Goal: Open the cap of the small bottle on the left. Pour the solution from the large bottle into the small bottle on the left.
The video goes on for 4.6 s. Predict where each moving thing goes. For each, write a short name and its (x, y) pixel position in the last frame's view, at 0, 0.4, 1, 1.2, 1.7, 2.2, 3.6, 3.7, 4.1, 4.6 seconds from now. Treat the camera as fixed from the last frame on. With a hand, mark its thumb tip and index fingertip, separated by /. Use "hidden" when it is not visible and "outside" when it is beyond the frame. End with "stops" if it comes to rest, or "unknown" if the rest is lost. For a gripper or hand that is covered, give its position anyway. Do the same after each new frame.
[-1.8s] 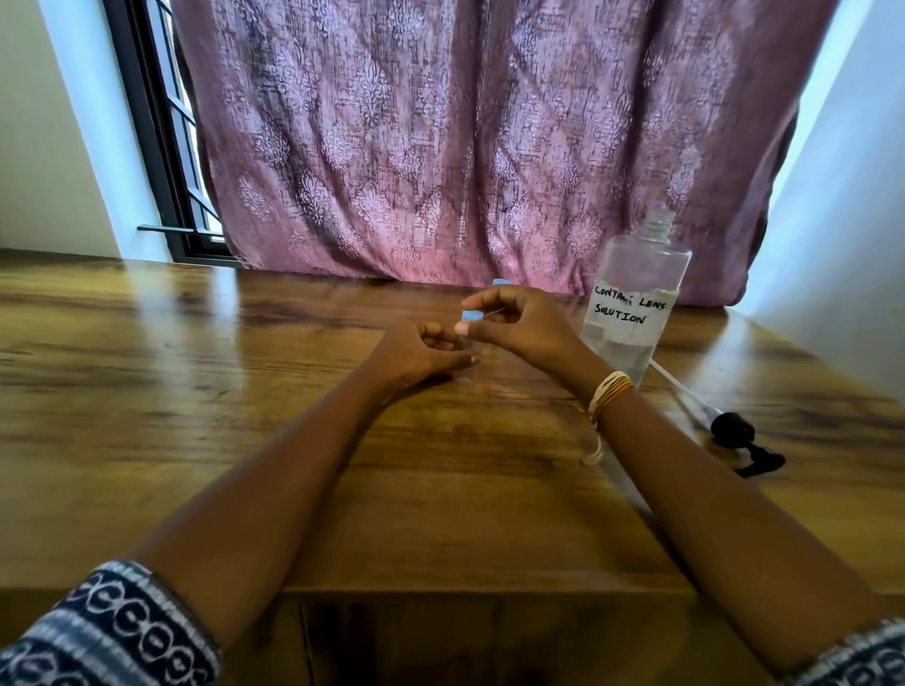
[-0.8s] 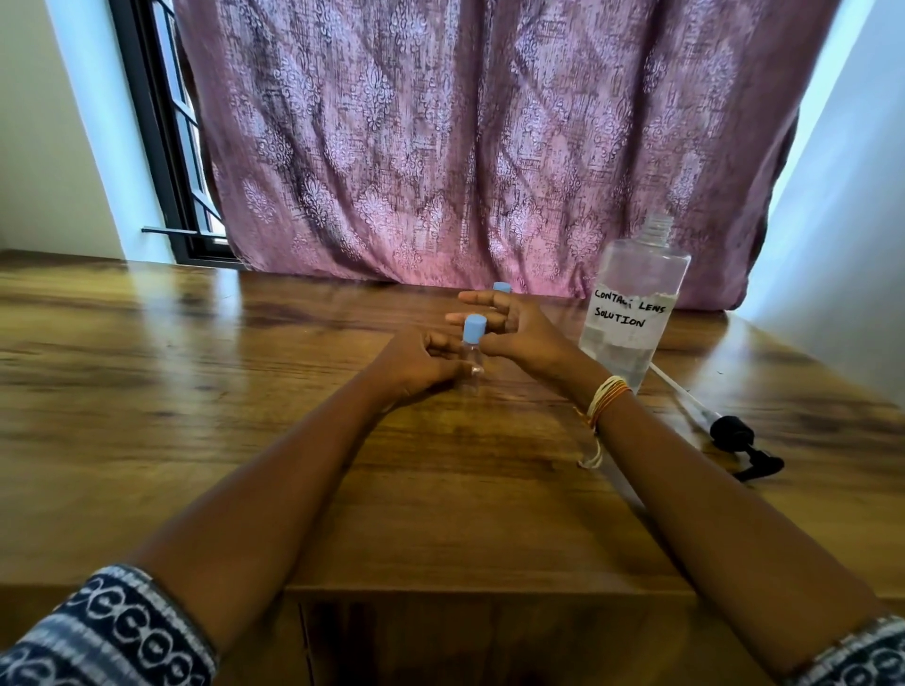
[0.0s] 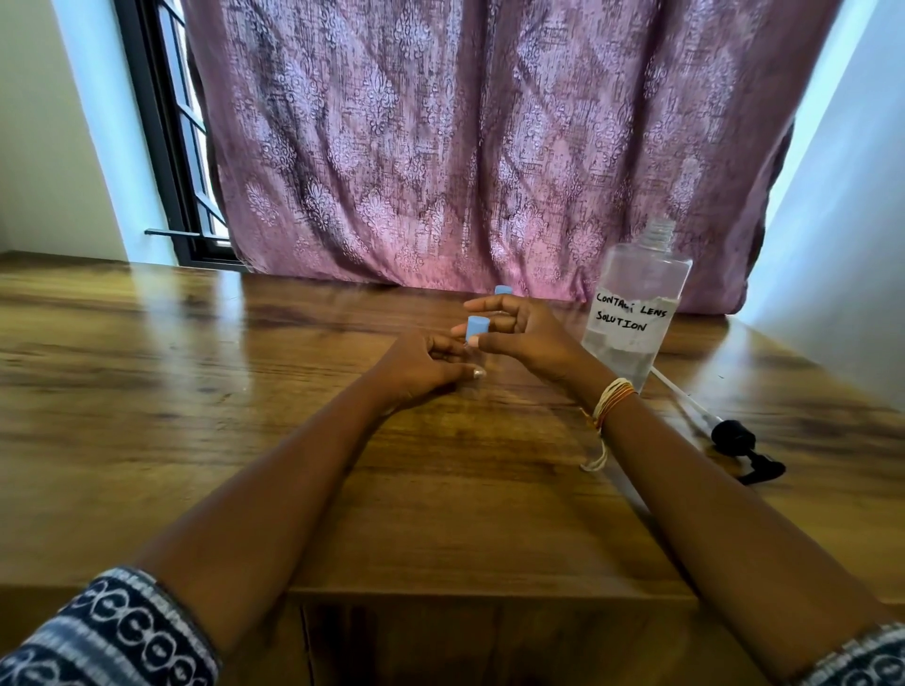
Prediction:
small clear bottle: (475, 362) (475, 357) (478, 356) (488, 360) (498, 373) (500, 371) (494, 383) stops
light blue cap: (478, 328) (502, 316) (503, 359) (505, 361) hidden hidden hidden hidden hidden hidden
large labeled contact lens solution bottle: (633, 314) (633, 314) (633, 314) (633, 314) (633, 314) (602, 318) (587, 314) stops
left hand: (486, 377)/(476, 365) (481, 378)/(473, 362) (480, 376)/(478, 360) (491, 378)/(486, 363) (504, 383)/(506, 365) (509, 374)/(513, 358) (504, 359)/(510, 350) stops
right hand: (475, 343)/(467, 314) (497, 321)/(498, 308) (499, 371)/(497, 353) (522, 378)/(529, 359) (624, 282)/(695, 272) (570, 307)/(614, 265) (538, 334)/(544, 294) stops

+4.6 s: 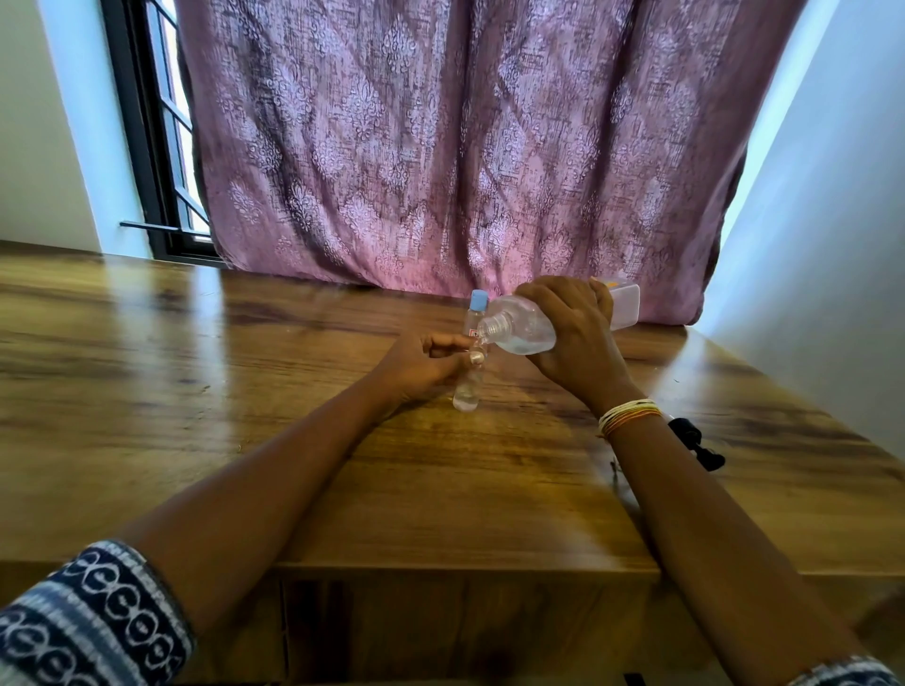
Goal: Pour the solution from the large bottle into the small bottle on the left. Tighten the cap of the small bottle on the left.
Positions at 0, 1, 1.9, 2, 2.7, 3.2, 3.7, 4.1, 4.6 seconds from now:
light blue cap: hidden hidden hidden hidden hidden hidden hidden (494, 363) (498, 330)
large labeled contact lens solution bottle: (557, 317) (558, 317) (558, 315) (557, 315) (537, 313) (563, 314) (566, 307) stops
right hand: (512, 335)/(521, 297) (513, 336)/(523, 296) (512, 336)/(522, 296) (511, 336)/(521, 297) (510, 333)/(543, 279) (548, 289)/(582, 271) (532, 320)/(525, 308) (486, 365)/(472, 360) (486, 336)/(492, 322)

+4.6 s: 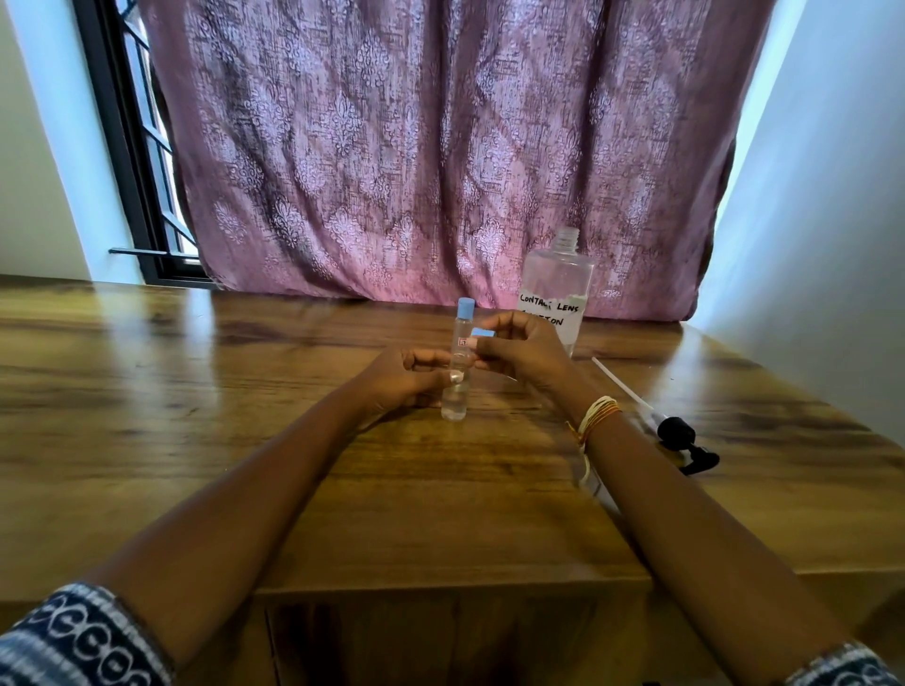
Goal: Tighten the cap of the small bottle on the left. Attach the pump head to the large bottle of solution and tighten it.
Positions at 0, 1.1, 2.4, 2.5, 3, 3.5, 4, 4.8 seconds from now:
small clear bottle: (455, 393) (456, 393) (456, 394) (456, 396) (456, 396) (448, 386) (434, 368) (434, 368)
light blue cap: (482, 338) (461, 349) (458, 354) (457, 356) (459, 356) (452, 346) (436, 330) (439, 335)
left hand: (456, 380)/(469, 366) (455, 383)/(466, 372) (457, 384)/(466, 373) (457, 384)/(467, 373) (456, 386)/(463, 375) (451, 371)/(453, 355) (434, 373)/(416, 326) (539, 350)/(528, 323)
right hand: (471, 345)/(477, 330) (440, 351)/(455, 326) (458, 365)/(447, 325) (466, 365)/(446, 324) (461, 366)/(443, 337) (450, 374)/(447, 331) (447, 404)/(451, 366) (637, 458)/(644, 423)

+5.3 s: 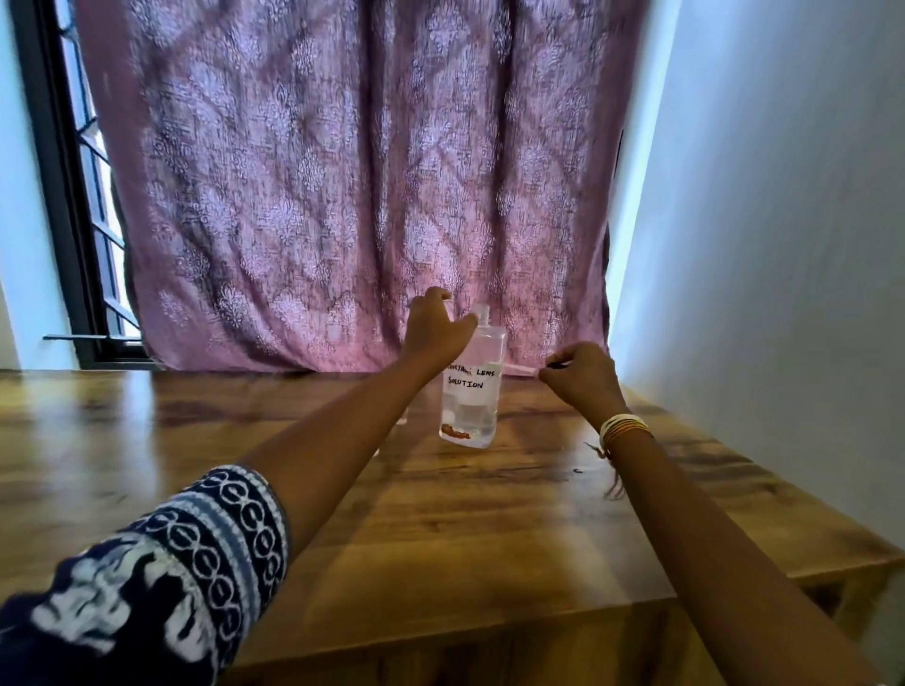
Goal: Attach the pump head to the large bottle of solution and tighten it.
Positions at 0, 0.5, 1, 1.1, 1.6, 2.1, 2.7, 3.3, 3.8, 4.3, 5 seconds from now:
large labeled contact lens solution bottle: (472, 382) (462, 386) (430, 403) stops
black pump head with tube: (560, 368) (556, 309) (552, 209) (550, 181) (502, 117) (495, 117) (448, 211) (429, 309) stops
left hand: (477, 315)/(454, 298) (493, 365)/(464, 329) (455, 368)/(445, 344) (455, 357)/(446, 343) (449, 342)/(447, 344) (450, 344)/(448, 342) (450, 341)/(443, 337) (457, 344)/(445, 337) (453, 346)/(438, 338) stops
right hand: (538, 368)/(548, 365) (540, 299)/(556, 299) (532, 190)/(574, 179) (530, 162)/(559, 167) (485, 102)/(505, 96) (478, 105)/(499, 108) (434, 209)/(452, 207) (416, 312)/(428, 307) (441, 319)/(430, 304) (434, 320)/(422, 300) (418, 324)/(428, 310)

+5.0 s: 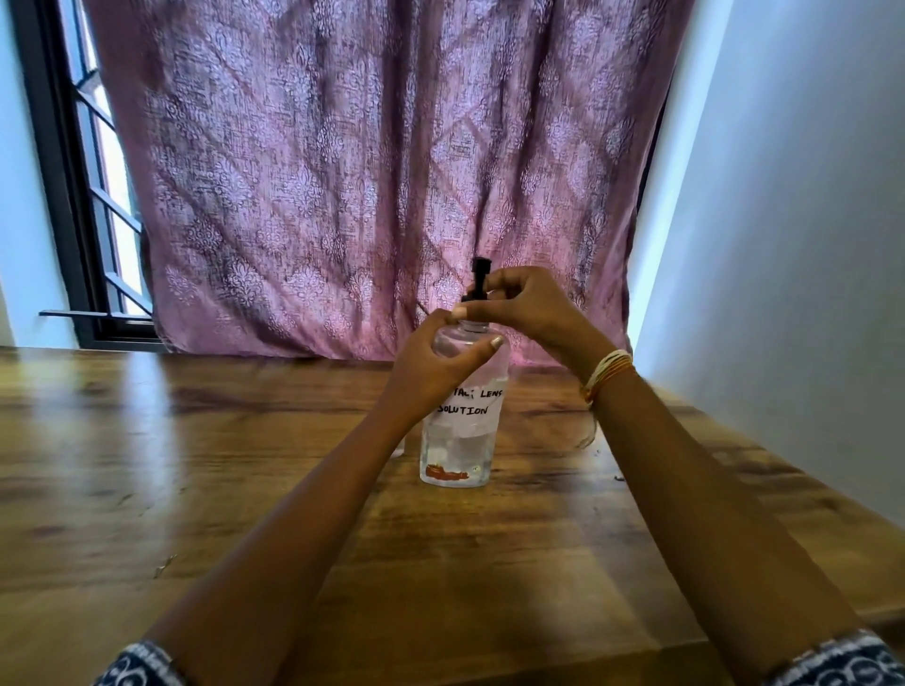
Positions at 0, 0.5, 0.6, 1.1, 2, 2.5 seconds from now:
small clear bottle: (399, 447) (399, 447) (399, 447) (399, 447) (392, 435) (390, 399)
light blue cap: hidden hidden hidden hidden (398, 393) (392, 369)
large labeled contact lens solution bottle: (465, 405) (464, 407) (463, 407) (464, 409) (479, 367) (479, 362)
black pump head with tube: (475, 301) (473, 304) (474, 304) (477, 303) (487, 287) (489, 285)
left hand: (495, 339)/(476, 322) (494, 340)/(470, 330) (495, 341)/(472, 331) (497, 363)/(468, 328) (399, 446)/(375, 411) (399, 411)/(386, 404)
right hand: (456, 314)/(466, 299) (469, 321)/(467, 295) (469, 320)/(465, 293) (468, 317)/(476, 296) (456, 415)/(485, 372) (456, 410)/(488, 370)

